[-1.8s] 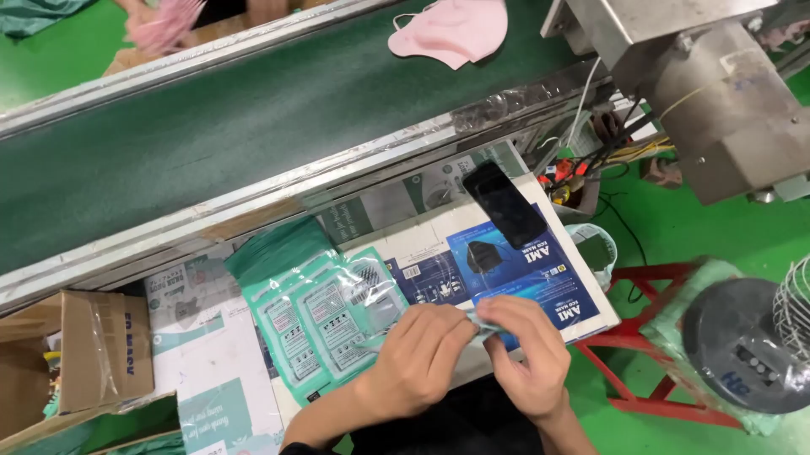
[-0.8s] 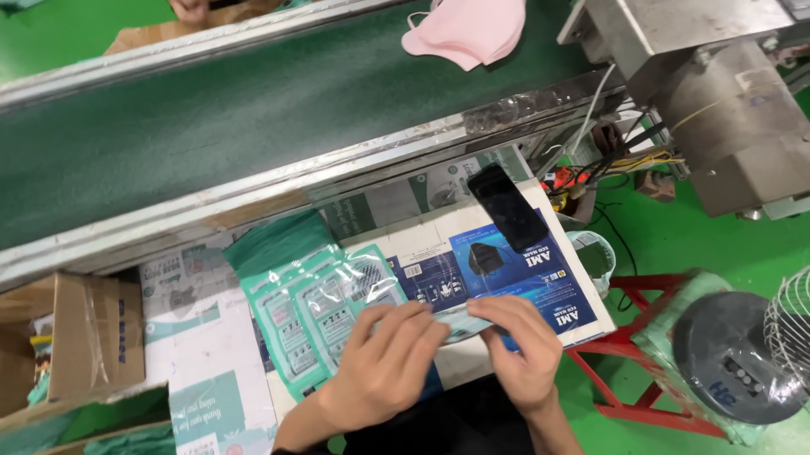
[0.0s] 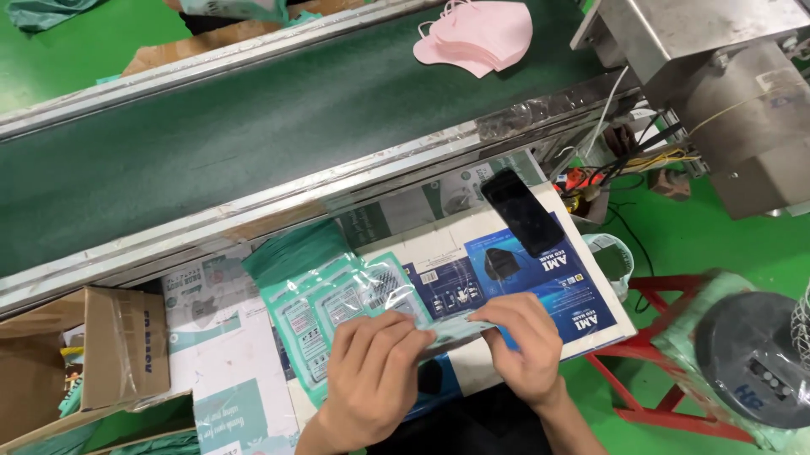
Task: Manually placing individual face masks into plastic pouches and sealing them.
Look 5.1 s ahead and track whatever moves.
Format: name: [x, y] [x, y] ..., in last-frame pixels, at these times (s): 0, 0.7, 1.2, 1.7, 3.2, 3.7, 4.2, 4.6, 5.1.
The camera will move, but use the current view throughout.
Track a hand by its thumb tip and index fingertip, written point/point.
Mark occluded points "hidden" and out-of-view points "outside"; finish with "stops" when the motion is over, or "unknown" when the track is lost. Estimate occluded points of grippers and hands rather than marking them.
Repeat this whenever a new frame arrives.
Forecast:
teal pouch filled with pink masks: [449, 334] [394, 333] [344, 260] [209, 133] stops
stack of pink face masks: [477, 35] [477, 35] [477, 35] [367, 66] [474, 288] [481, 292] [487, 291] [518, 289] [492, 418]
teal plastic zip pouch: [364, 303] [364, 303] [364, 303] [364, 303] [364, 303] [364, 303] [364, 303] [387, 313] [407, 298]
left hand: [417, 339]/[422, 328] [328, 335]/[335, 316] [261, 311]/[190, 325] [317, 324]/[272, 319] [494, 322]/[454, 251] [497, 317]/[492, 275] [493, 333]/[479, 324] [411, 383]/[416, 339] [415, 356]/[424, 336]
right hand: [483, 327]/[481, 314] [456, 320]/[456, 312] [398, 281]/[400, 261] [321, 108]/[336, 38] [498, 317]/[511, 269] [499, 322]/[498, 283] [498, 322]/[501, 297] [528, 309]/[537, 277] [528, 425]/[493, 396]

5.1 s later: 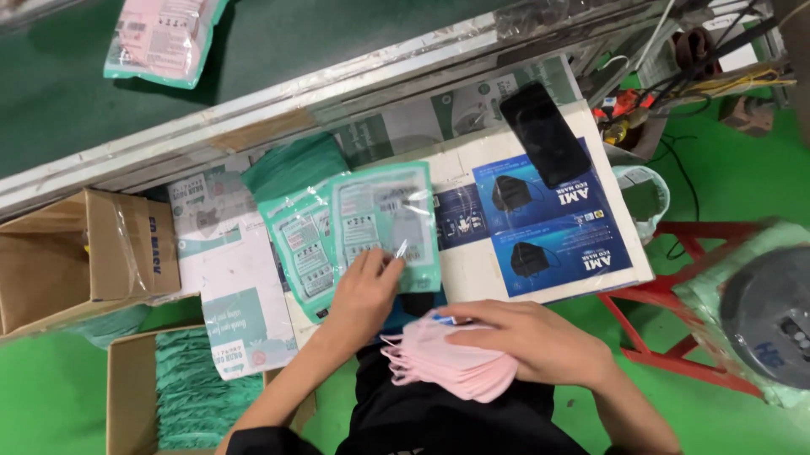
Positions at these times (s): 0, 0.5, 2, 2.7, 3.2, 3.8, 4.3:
stack of pink face masks: [453, 356] [457, 376] [461, 283] [435, 264] [471, 323] [406, 336] [363, 309]
teal plastic zip pouch: [385, 227] [389, 255] [418, 256] [448, 273] [470, 310] [409, 326] [365, 301]
left hand: [389, 286]/[399, 268] [374, 282]/[389, 259] [466, 310]/[483, 287] [462, 291]/[460, 277] [455, 300]/[458, 291] [398, 339]/[391, 337] [329, 313]/[320, 310]
right hand: [481, 370]/[448, 338] [487, 354]/[458, 324] [478, 295]/[477, 248] [468, 275]/[476, 236] [483, 313]/[484, 289] [450, 315]/[438, 303] [428, 288]/[416, 277]

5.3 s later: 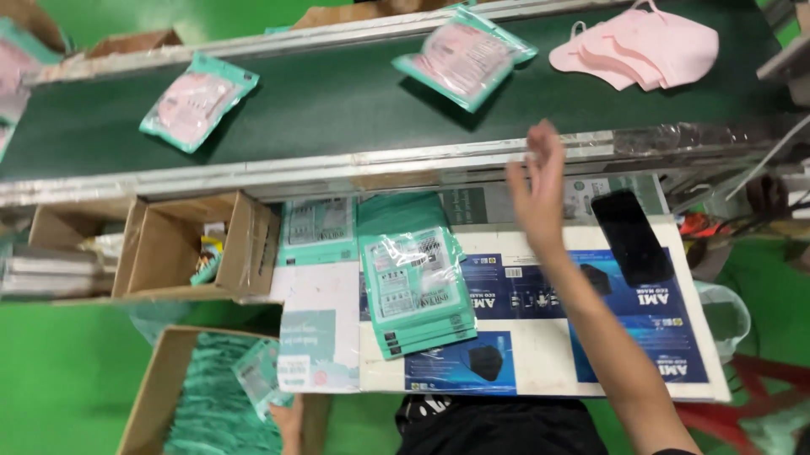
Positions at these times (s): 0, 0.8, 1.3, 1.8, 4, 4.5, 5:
teal plastic zip pouch: [263, 377] [268, 362] [268, 362] [268, 362] hidden hidden [394, 359]
left hand: [300, 377]/[264, 381] [313, 388]/[281, 393] [329, 390]/[305, 393] unknown
right hand: [510, 164]/[539, 126] [561, 290]/[565, 270] [552, 287]/[557, 270] [557, 285]/[562, 268] [548, 275]/[543, 266] [543, 286]/[537, 278] [451, 371]/[454, 298]

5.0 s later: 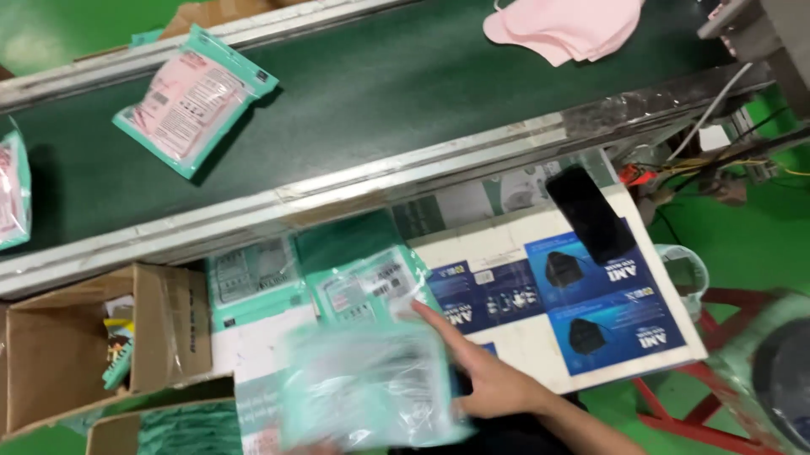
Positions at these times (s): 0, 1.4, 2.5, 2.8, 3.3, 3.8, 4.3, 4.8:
teal plastic zip pouch: [256, 281] [220, 317] [346, 292] [340, 283] [349, 266] [349, 266] [349, 266] [341, 278]
teal plastic zip pouch: [370, 385] [327, 297] hidden hidden hidden hidden hidden hidden
stack of pink face masks: [567, 25] [567, 25] [369, 36] [352, 49] [471, 248] [482, 256] [488, 231] [505, 251]
left hand: [353, 411]/[318, 394] [255, 346]/[245, 328] [366, 312]/[364, 281] [358, 296]/[362, 272] [464, 282]/[451, 247] [489, 295]/[443, 227] [489, 275]/[453, 246] [354, 352]/[362, 313]
right hand: [440, 392]/[420, 307] [401, 334]/[384, 313] [346, 130]/[378, 47] [371, 113]/[361, 76] [492, 265]/[518, 209] [492, 293]/[488, 240] [510, 273]/[511, 238] [513, 274]/[518, 241]

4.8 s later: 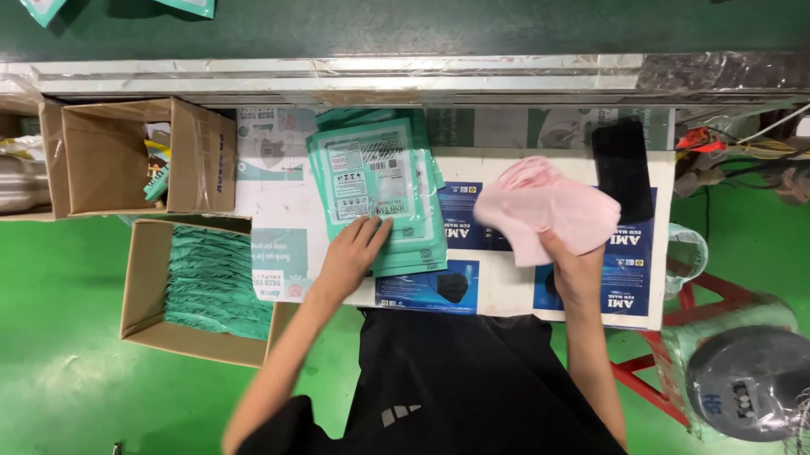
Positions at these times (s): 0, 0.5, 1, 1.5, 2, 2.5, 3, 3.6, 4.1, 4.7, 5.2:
teal plastic zip pouch: [371, 181] [415, 204] [463, 193] [465, 212] [478, 223] [549, 325] [560, 324] [539, 321] [545, 316] [528, 317] [479, 302]
stack of pink face masks: [547, 211] [435, 301] [508, 253] [498, 234] [474, 224] hidden hidden hidden hidden [523, 323] [478, 313]
left hand: [367, 244]/[384, 214] [405, 242]/[421, 221] [436, 239]/[454, 208] [488, 249]/[494, 230] [496, 297]/[520, 273] [494, 291]/[510, 270] [496, 288]/[518, 284] [485, 289]/[505, 284] [491, 290]/[509, 290] [457, 298]/[472, 297] [393, 278]/[392, 272]
right hand: [545, 231]/[569, 197] [466, 300]/[435, 272] [510, 273]/[521, 235] [504, 248]/[513, 222] [484, 248]/[486, 225] [523, 299]/[525, 278] [532, 294]/[533, 283] [516, 294]/[520, 279] [528, 298]/[525, 287] [525, 286]/[526, 276] [517, 293]/[524, 281]

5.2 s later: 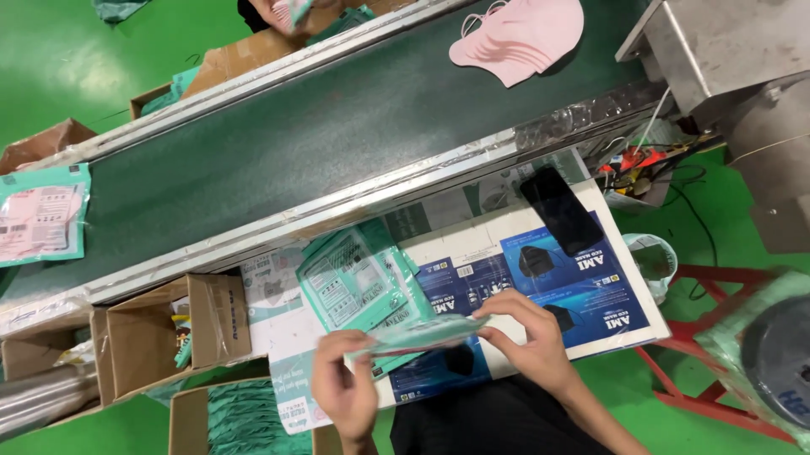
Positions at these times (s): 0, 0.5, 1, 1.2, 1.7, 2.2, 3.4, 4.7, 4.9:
teal plastic zip pouch: [420, 337] [455, 325] [477, 299] [342, 221] [199, 191] stops
stack of pink face masks: [424, 346] [454, 336] [481, 313] [356, 229] [199, 187] stops
stack of pink face masks: [519, 38] [519, 38] [519, 38] [519, 38] [519, 38] [519, 38] [439, 258] [513, 255] [497, 271]
left hand: [370, 349]/[364, 342] [393, 327]/[386, 323] [445, 329]/[436, 309] [364, 260]/[358, 253] [407, 291]/[404, 280] [433, 328]/[433, 317] [444, 292]/[436, 269] [418, 317]/[410, 295] [373, 327]/[371, 302]
right hand: [481, 332]/[481, 319] [506, 321]/[508, 315] [537, 279]/[532, 272] [531, 277]/[530, 248] [485, 269]/[482, 251] [420, 204]/[432, 160] [461, 268]/[489, 216] [501, 278]/[510, 252] [491, 292]/[494, 265]

